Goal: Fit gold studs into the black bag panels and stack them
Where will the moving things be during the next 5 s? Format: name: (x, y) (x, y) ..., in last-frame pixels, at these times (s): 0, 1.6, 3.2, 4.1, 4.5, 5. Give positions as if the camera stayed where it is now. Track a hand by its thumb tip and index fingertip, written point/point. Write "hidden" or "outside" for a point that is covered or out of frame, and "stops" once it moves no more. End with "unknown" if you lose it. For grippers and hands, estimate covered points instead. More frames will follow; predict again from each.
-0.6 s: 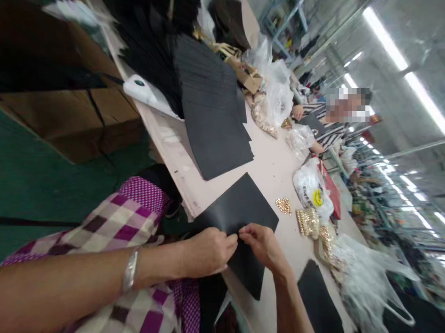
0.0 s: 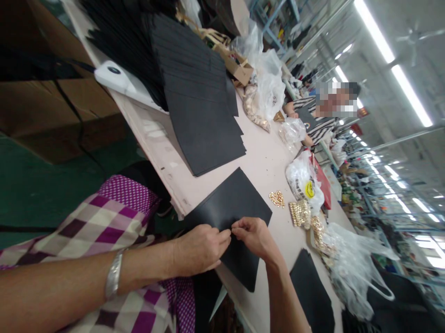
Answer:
black bag panel: (229, 222) (314, 295) stops
black bag panel: (207, 130) (207, 130) (189, 210) (190, 202) (236, 221) (227, 225)
gold stud: (232, 229) outside stops
left hand: (220, 263)/(228, 242) (225, 261)/(227, 263) (164, 210)/(166, 209) (174, 212)/(184, 216) (201, 240)/(236, 223) (193, 251)/(225, 234)

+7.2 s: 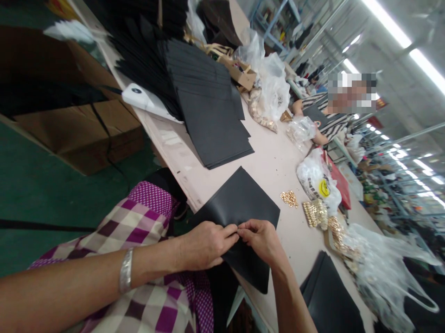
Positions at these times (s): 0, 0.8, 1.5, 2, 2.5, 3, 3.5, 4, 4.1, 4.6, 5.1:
black bag panel: (240, 220) (242, 219) (289, 258) (337, 299) stops
black bag panel: hidden (217, 128) (217, 128) (217, 128) (217, 128) (217, 128) (217, 128) (217, 128) (213, 134) (200, 179) (197, 186)
handful of gold stud parts: hidden hidden (235, 256) (226, 244) hidden hidden hidden (169, 172) (162, 170) (152, 185) hidden
left hand: (223, 258)/(236, 240) (223, 248)/(230, 250) (238, 260)/(240, 262) (226, 249)/(232, 238) (214, 237)/(220, 232) (201, 222)/(208, 219) (192, 203)/(197, 202) (177, 175)/(186, 176) (174, 171)/(182, 172) (172, 181)/(169, 187) (178, 184)/(181, 190)
right hand: (240, 230)/(238, 234) (260, 228)/(265, 223) unknown

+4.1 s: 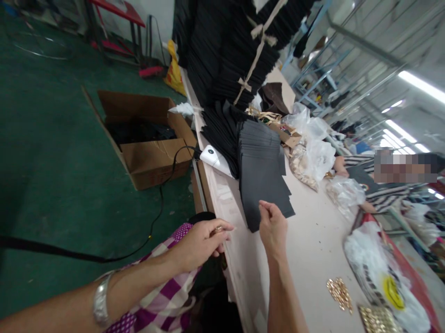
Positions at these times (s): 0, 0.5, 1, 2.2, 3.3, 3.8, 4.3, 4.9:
black bag panel: (263, 192) (248, 247) (244, 254) (290, 318) (291, 324) (287, 324) (287, 321) (294, 317)
gold stud: hidden hidden hidden hidden (327, 308) (279, 326) (278, 326) (279, 323)
handful of gold stud parts: (218, 229) (208, 247) hidden hidden hidden hidden hidden hidden
left hand: (230, 236)/(233, 234) (228, 249)/(221, 252) (233, 255)/(229, 255) outside outside outside outside outside
right hand: (262, 208)/(257, 205) (247, 271)/(244, 270) (241, 250)/(242, 249) (334, 332)/(327, 317) (329, 315)/(323, 309) (284, 332)/outside (281, 330)/outside (299, 324)/(306, 316)

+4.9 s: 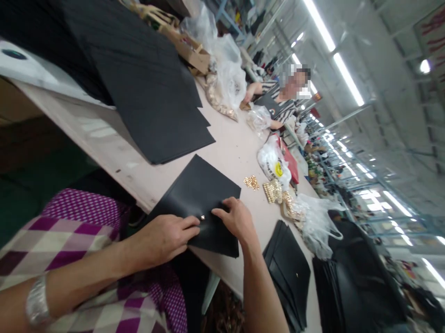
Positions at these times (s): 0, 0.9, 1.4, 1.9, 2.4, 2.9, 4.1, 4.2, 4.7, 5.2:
black bag panel: (202, 205) (295, 257) stops
black bag panel: (163, 111) (163, 111) (163, 111) (156, 125) (143, 194) (147, 199) (206, 206) (206, 209) (205, 212) (202, 210)
handful of gold stud parts: hidden (200, 246) (171, 244) hidden hidden hidden hidden hidden hidden hidden
left hand: (185, 240)/(197, 235) (203, 255)/(209, 253) (167, 259)/(172, 263) (111, 181)/(118, 179) (122, 193)/(127, 197) (125, 199)/(115, 211) (187, 238)/(204, 231) (186, 243)/(204, 230) (185, 253)/(204, 228) (191, 254)/(204, 228)

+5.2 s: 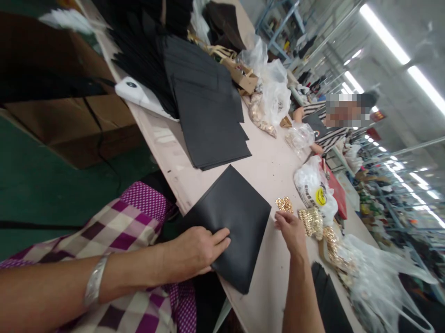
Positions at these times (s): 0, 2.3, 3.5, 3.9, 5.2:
black bag panel: (229, 222) outside stops
black bag panel: (212, 125) (212, 125) (212, 125) (212, 125) (202, 212)
handful of gold stud parts: hidden (228, 266) (205, 249) (200, 229) hidden
left hand: (211, 268)/(229, 243) (226, 274)/(241, 259) (186, 254)/(220, 225) (181, 239)/(213, 206) (176, 194)/(171, 206)

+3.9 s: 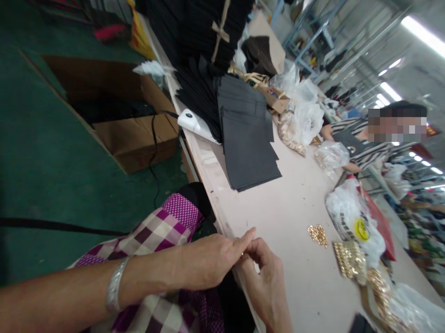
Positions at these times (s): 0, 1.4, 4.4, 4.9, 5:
black bag panel: (249, 153) (241, 235) (318, 264) (273, 262) (272, 260)
left hand: (223, 261)/(255, 231) (223, 216)/(216, 227) outside (242, 283)/(271, 276) (238, 285)/(269, 275)
right hand: (242, 253)/(237, 255) (237, 228)/(236, 230) (329, 307)/(318, 299) (323, 293)/(314, 276) (330, 287)/(321, 271)

